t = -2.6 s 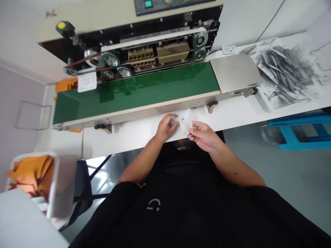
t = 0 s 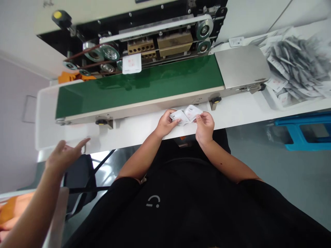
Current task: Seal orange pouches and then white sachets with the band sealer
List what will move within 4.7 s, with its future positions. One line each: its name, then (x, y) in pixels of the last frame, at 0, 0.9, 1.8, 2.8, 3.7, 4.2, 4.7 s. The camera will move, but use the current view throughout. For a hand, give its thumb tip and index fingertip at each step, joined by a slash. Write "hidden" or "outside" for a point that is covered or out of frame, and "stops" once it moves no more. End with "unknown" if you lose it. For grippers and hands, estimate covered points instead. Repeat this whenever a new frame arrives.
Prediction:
white printed sachet: (193, 113) (231, 38) (59, 81) stops
white printed sachet: hidden hidden hidden (198, 106) (211, 46) (181, 54) (181, 54)
right hand: (197, 115)/(200, 115) (234, 56)/(235, 56) (211, 69)/(210, 75) (199, 112)/(200, 110) (218, 54)/(220, 51) (201, 94)/(200, 95) (191, 121)/(191, 123)

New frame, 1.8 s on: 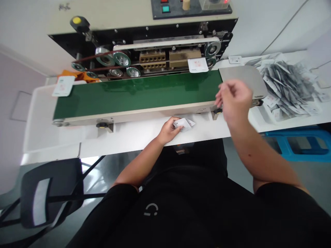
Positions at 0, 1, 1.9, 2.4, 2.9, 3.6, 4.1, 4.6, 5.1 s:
white printed sachet: hidden (203, 116) (218, 63) (192, 68) stops
white printed sachet: hidden hidden hidden hidden (186, 124) (199, 117) (228, 67) (205, 65) (173, 71)
right hand: (218, 85)/(217, 89) (203, 122)/(204, 120) (223, 70)/(225, 68) (207, 106)/(206, 106) (194, 130)/(193, 131) (204, 122)/(204, 125) (232, 74)/(234, 78) (213, 63)/(214, 70) (197, 133)/(196, 136)

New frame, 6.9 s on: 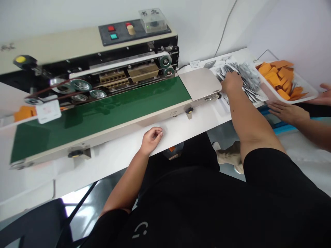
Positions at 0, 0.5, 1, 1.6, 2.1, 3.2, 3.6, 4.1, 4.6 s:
handful of white sachets: hidden (240, 69) (208, 94) (166, 128) (169, 127) (168, 132) stops
white printed sachet: hidden hidden hidden hidden hidden hidden (178, 122) (182, 73) (165, 76)
left hand: (162, 134)/(162, 131) (162, 134)/(162, 132) (162, 134)/(162, 132) (163, 135)/(160, 127) (164, 135)/(161, 123) (170, 139)/(166, 132) (167, 135)/(164, 132) stops
right hand: (223, 82)/(229, 78) (239, 72)/(242, 79) unknown

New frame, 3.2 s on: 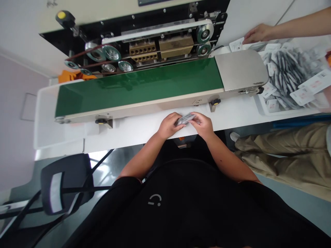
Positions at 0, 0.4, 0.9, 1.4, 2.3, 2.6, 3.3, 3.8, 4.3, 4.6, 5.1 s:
handful of white sachets: (185, 119) (182, 119) (182, 119) (183, 119) (181, 118) (181, 120) (182, 119) (181, 120) (181, 119) (180, 118) (175, 116)
white printed sachet: hidden (204, 110) (231, 45) (202, 50) (45, 87) (45, 87) (45, 87) (45, 87) (45, 87) (45, 87) hidden
white printed sachet: hidden hidden hidden hidden hidden hidden (220, 79) (219, 50) (193, 54) (176, 58) (176, 58)
left hand: (186, 127)/(183, 120) (184, 122)/(182, 119) (183, 122)/(181, 119) (183, 123)/(181, 119) (184, 124)/(177, 120) (186, 126)/(177, 122) (184, 124)/(176, 122) (183, 124)/(177, 122) (183, 124)/(177, 122) (183, 123)/(176, 121) (181, 120)/(176, 115)
right hand: (189, 122)/(189, 115) (206, 113)/(207, 111) (235, 59)/(237, 53) (211, 55)/(210, 55) (184, 121)/(185, 121) (188, 120)/(187, 119) (224, 89)/(223, 89) (231, 61)/(231, 55) (205, 54)/(207, 57) (202, 97)/(202, 96) (183, 118)/(185, 119)

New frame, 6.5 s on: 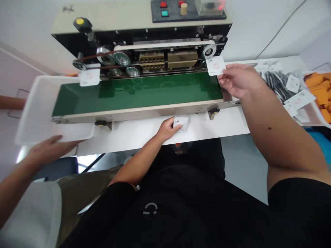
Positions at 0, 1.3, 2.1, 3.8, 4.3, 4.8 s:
white printed sachet: (216, 65) (154, 71) (154, 71) hidden hidden hidden
white printed sachet: (180, 124) (182, 123) (214, 62) (101, 74) stops
right hand: (222, 73)/(221, 71) (184, 129)/(187, 135) (222, 73)/(225, 74) (266, 105)/(276, 99) (280, 101)/(286, 94) (275, 103)/(284, 96)

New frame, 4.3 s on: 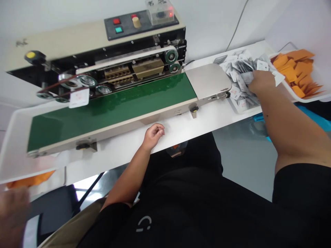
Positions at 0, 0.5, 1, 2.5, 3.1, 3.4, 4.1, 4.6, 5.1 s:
thick bunch of white sachets: hidden hidden hidden (169, 131) (170, 133) (170, 131) (166, 125) stops
white printed sachet: hidden hidden hidden hidden hidden hidden (186, 122) (192, 73) (182, 69)
left hand: (162, 131)/(163, 129) (164, 131)/(163, 130) (166, 132)/(165, 131) (171, 136)/(168, 129) (172, 138)/(170, 129) (171, 137)/(169, 128) (169, 133)/(166, 124) stops

